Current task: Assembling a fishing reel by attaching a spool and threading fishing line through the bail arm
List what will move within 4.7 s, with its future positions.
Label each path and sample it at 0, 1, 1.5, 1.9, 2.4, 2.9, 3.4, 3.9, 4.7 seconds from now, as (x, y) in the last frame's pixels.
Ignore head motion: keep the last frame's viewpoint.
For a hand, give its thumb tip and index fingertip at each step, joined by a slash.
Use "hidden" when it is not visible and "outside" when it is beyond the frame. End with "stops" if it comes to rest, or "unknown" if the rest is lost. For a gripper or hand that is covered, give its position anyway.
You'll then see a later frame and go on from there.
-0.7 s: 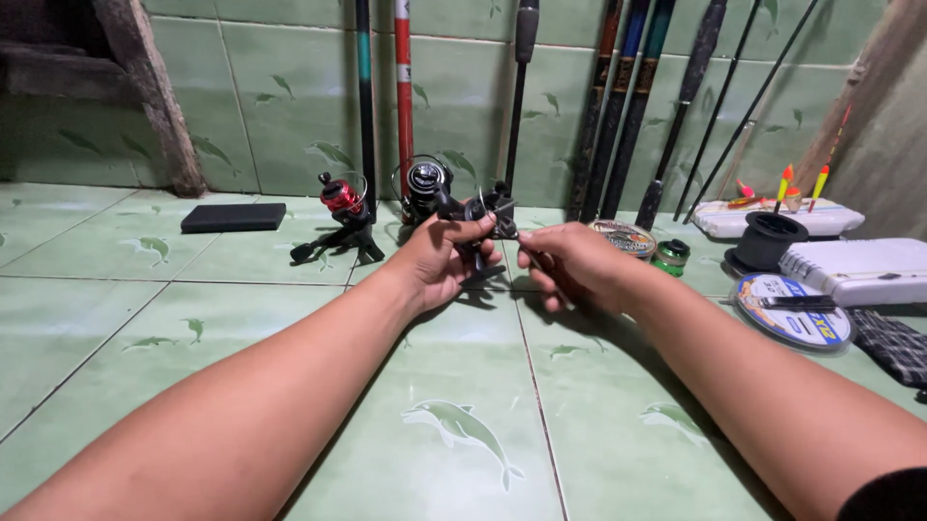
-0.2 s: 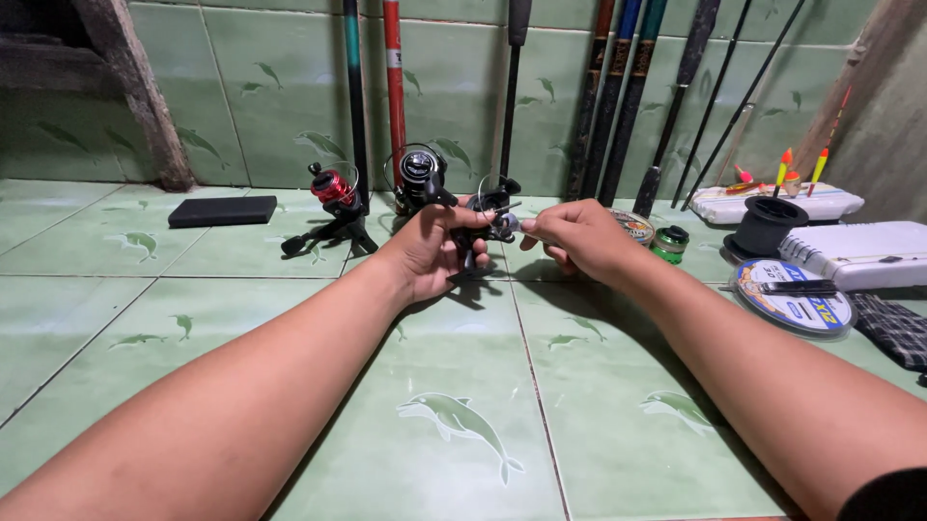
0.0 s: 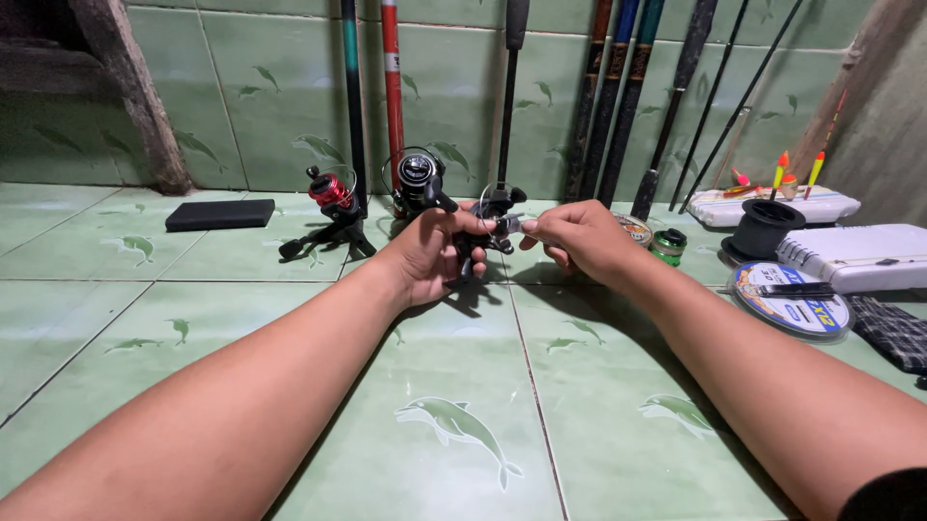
small silver wrench: (523, 226) (541, 228) (534, 224) (534, 279) (545, 226) (532, 231) (535, 258) (531, 226) (527, 233)
left hand: (492, 224)/(488, 207) (499, 220)/(490, 207) (507, 228)/(506, 212) (509, 220)/(501, 203) (512, 227)/(506, 209) (508, 230)/(507, 211) (498, 216)/(494, 203) (497, 222)/(496, 209) (505, 230)/(502, 212)
right hand: (529, 228)/(525, 245) (546, 230)/(540, 248) (543, 228)/(538, 239) (521, 239)/(511, 260) (555, 229)/(552, 246) (536, 233)/(539, 247) (524, 235)/(523, 255) (536, 230)/(533, 241) (533, 235)/(530, 247)

